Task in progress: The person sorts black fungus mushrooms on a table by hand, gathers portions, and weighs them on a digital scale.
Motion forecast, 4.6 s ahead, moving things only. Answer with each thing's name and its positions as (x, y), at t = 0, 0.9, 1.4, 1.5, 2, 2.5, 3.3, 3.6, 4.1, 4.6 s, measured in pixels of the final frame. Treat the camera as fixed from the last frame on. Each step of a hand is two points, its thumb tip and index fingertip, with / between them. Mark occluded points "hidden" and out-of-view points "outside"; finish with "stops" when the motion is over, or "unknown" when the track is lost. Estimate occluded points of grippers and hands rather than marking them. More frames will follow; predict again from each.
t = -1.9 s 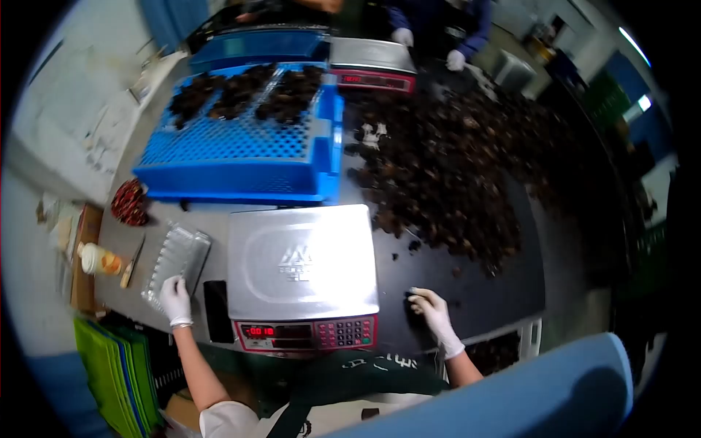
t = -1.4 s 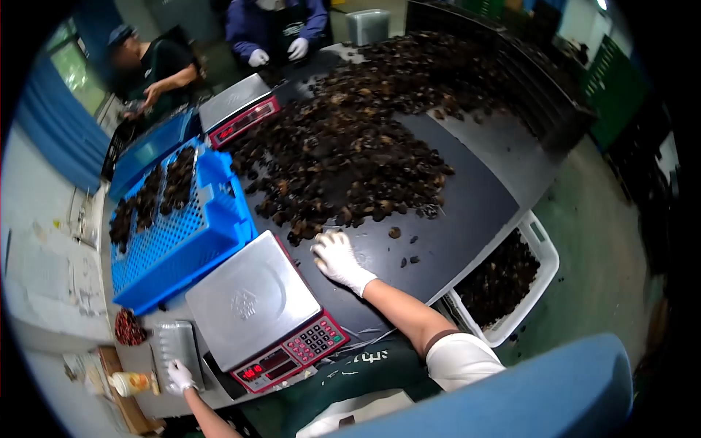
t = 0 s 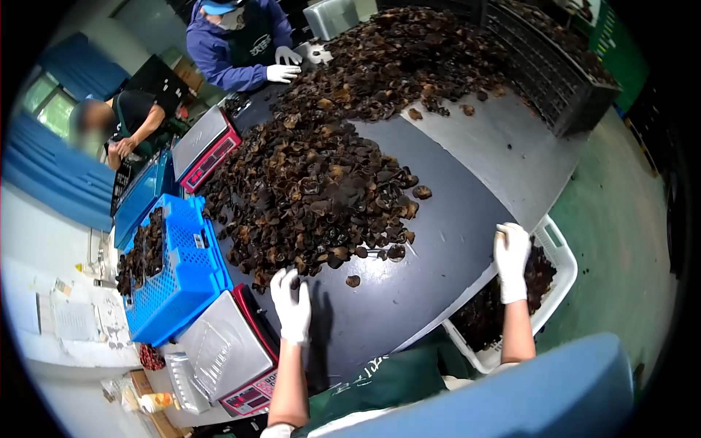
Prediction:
handful of black fungus: hidden (349, 266) (351, 300) (353, 303) (351, 303) (359, 302) (369, 302) (351, 305) stops
left hand: (304, 285)/(294, 272) (353, 280)/(334, 259) (331, 332)/(306, 317) (339, 329)/(315, 312) (330, 315)/(327, 310) (341, 294)/(338, 287) (353, 284)/(343, 269) (328, 319)/(327, 313) (300, 318)/(294, 313) (309, 306)/(305, 299)
right hand: (500, 233)/(501, 228) (364, 252)/(366, 220) (390, 303)/(383, 268) (400, 332)/(384, 294) (369, 340)/(354, 314) (334, 265)/(329, 260) (427, 259)/(420, 247) (363, 328)/(353, 312) (377, 233)/(369, 224) (417, 267)/(418, 260)

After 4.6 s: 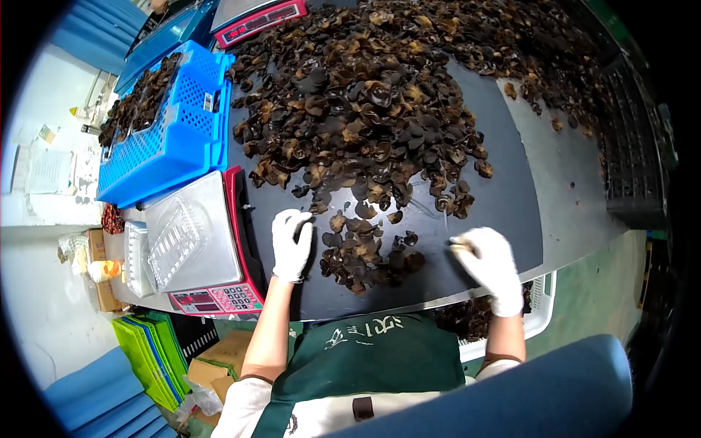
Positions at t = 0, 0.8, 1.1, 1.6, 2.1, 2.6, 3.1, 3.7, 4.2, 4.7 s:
handful of black fungus: (363, 255) (363, 255) (369, 264) (354, 260) (354, 260) (358, 265) (349, 259) (346, 264) (361, 268) (338, 276)
left hand: (309, 226)/(308, 217) (427, 322)/(438, 293) (371, 229)/(369, 211) (300, 234)/(297, 226) (307, 222)/(301, 209) (337, 234)/(339, 220) (339, 275)/(341, 269) (302, 256)/(300, 245) (346, 229)/(344, 209) (344, 273)/(341, 263)
right hand: (456, 250)/(459, 243) (525, 277)/(529, 262) (403, 270)/(410, 242) (380, 237)/(377, 230) (455, 303)/(452, 285) (389, 258)/(395, 241) (376, 270)/(374, 260) (376, 294)/(380, 281) (380, 302)/(400, 253) (341, 280)/(333, 253)

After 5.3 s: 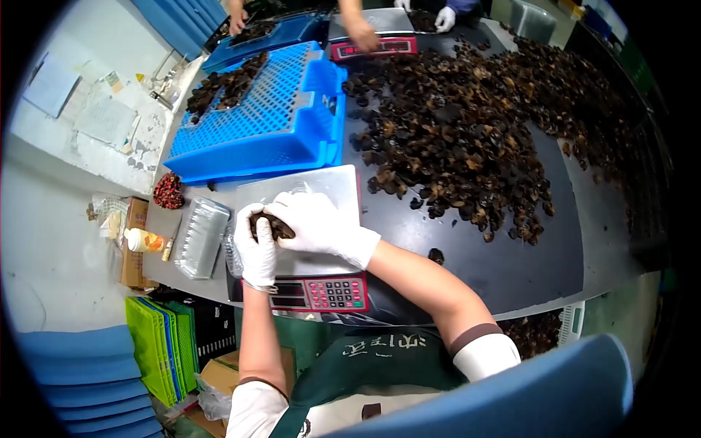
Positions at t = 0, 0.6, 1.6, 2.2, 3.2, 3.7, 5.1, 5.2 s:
clear plastic tray: (279, 228) (274, 226) (294, 230) (294, 230) (294, 230) (294, 230) (287, 231) (287, 231)
handful of black fungus: (273, 227) (286, 226) (296, 231) (296, 231) (296, 231) (296, 231) (284, 233) (284, 233)
handful of black fungus: hidden hidden (463, 210) (454, 232) (476, 244) (496, 264) (302, 223) (300, 224)
left hand: (263, 216)/(261, 209) (247, 224)/(264, 216) (422, 213)/(419, 199) (435, 263)/(441, 255) (456, 228)/(460, 210) (449, 240)/(448, 240) (265, 272)/(247, 220) (272, 268)/(256, 217)
right hand: (277, 236)/(267, 209) (393, 225)/(393, 210) (516, 228)/(509, 228) (478, 265)/(480, 257) (507, 253)/(505, 246) (517, 252)/(505, 241) (310, 204)/(307, 176) (298, 224)/(295, 190)

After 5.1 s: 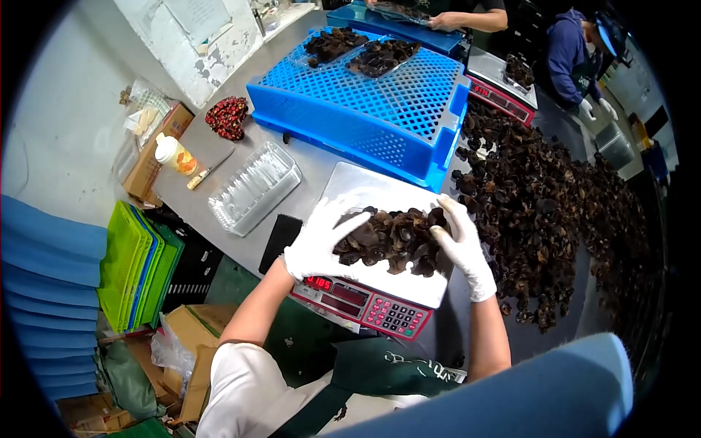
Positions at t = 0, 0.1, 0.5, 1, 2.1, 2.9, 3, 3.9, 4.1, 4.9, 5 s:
clear plastic tray: (383, 239) (381, 237) (382, 243) (381, 242) (380, 244) (391, 217) (392, 187) (434, 73) stops
clear plastic tray: (254, 187) (254, 187) (254, 187) (254, 187) (254, 187) (254, 187) (254, 187) (254, 188) (256, 188) (301, 185) (361, 230)
handful of black fungus: (380, 240) (378, 238) (377, 245) (375, 242) (374, 243) (381, 215) (383, 184) (434, 73) stops
handful of black fungus: (403, 239) (398, 237) (393, 244) (397, 243) (395, 244) (404, 215) (406, 183) (441, 71) stops
left hand: (359, 277)/(369, 215) (366, 275)/(377, 215) (368, 279)/(378, 221) (314, 237)/(311, 216) (298, 245)/(297, 226) (327, 219)/(329, 203) (330, 193)/(330, 179) (291, 177)/(288, 163) (258, 200)/(257, 199) (283, 203)/(282, 199) (334, 247)/(339, 244)
right hand: (432, 230)/(440, 201) (411, 242)/(421, 208) (387, 268)/(389, 225) (439, 251)/(441, 237) (536, 310)/(534, 313) (449, 242)/(448, 229) (455, 202)/(452, 192) (502, 251)/(499, 243) (516, 300)/(515, 291) (470, 338)/(488, 323) (478, 333)/(485, 326)

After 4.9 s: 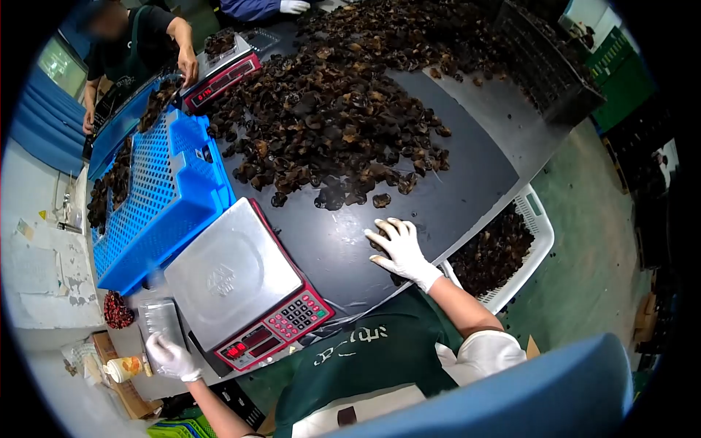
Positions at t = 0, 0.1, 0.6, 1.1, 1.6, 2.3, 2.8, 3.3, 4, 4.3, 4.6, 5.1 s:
clear plastic tray: (162, 312) (210, 297) stops
small clump of black fungus: hidden hidden (399, 273) (382, 246) (291, 273) (213, 300) stops
handful of black fungus: hidden hidden hidden hidden hidden hidden hidden (361, 213) (369, 221) (367, 229) (380, 234) (372, 240)
left hand: (161, 336)/(159, 334) (203, 328)/(200, 324) (394, 289)/(406, 274) (363, 235)/(380, 227) (279, 253)/(292, 252) (317, 246)/(306, 223) (357, 195)/(351, 182) (355, 221)/(353, 210) (364, 241)/(367, 233) (341, 203)/(330, 186) (370, 249)/(372, 233) (310, 205)/(300, 192)
right hand: (376, 257)/(372, 233) (378, 247)/(375, 235) (396, 215)/(395, 208) (380, 247)/(376, 235) (366, 185)/(363, 180) (436, 201)/(431, 199) (487, 201)/(486, 191) (370, 230)/(359, 203) (396, 249)/(386, 237) (383, 212)/(376, 187) (399, 264)/(386, 245) (377, 260)/(373, 249)

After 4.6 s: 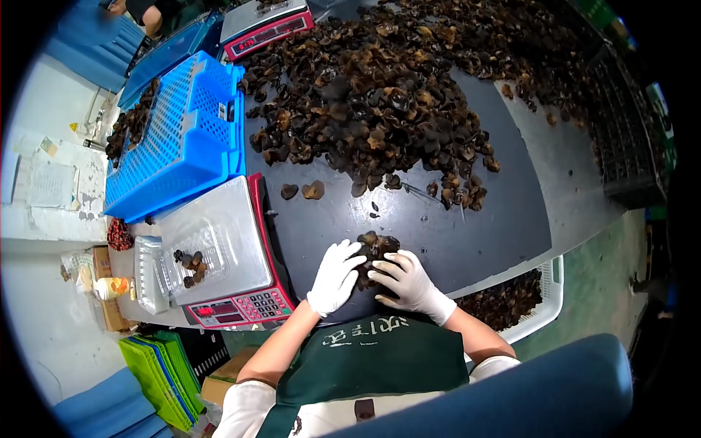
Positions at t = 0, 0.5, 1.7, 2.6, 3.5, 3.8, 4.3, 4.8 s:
handful of black fungus: (373, 256) (365, 257) (353, 256) (293, 273) (182, 266) (189, 259) stops
left hand: (354, 271)/(362, 256) (310, 203)/(304, 186) (339, 229)/(338, 220) (273, 293)/(261, 280) (186, 278)/(167, 251) (169, 282)/(145, 256) (317, 317)/(319, 285) (399, 190)/(400, 174)
right hand: (378, 296)/(371, 275) (359, 282)/(359, 270) (367, 287)/(358, 250) (323, 267)/(320, 258) (191, 277)/(179, 258) (228, 240)/(217, 224) (388, 236)/(420, 216) (516, 283)/(532, 278)

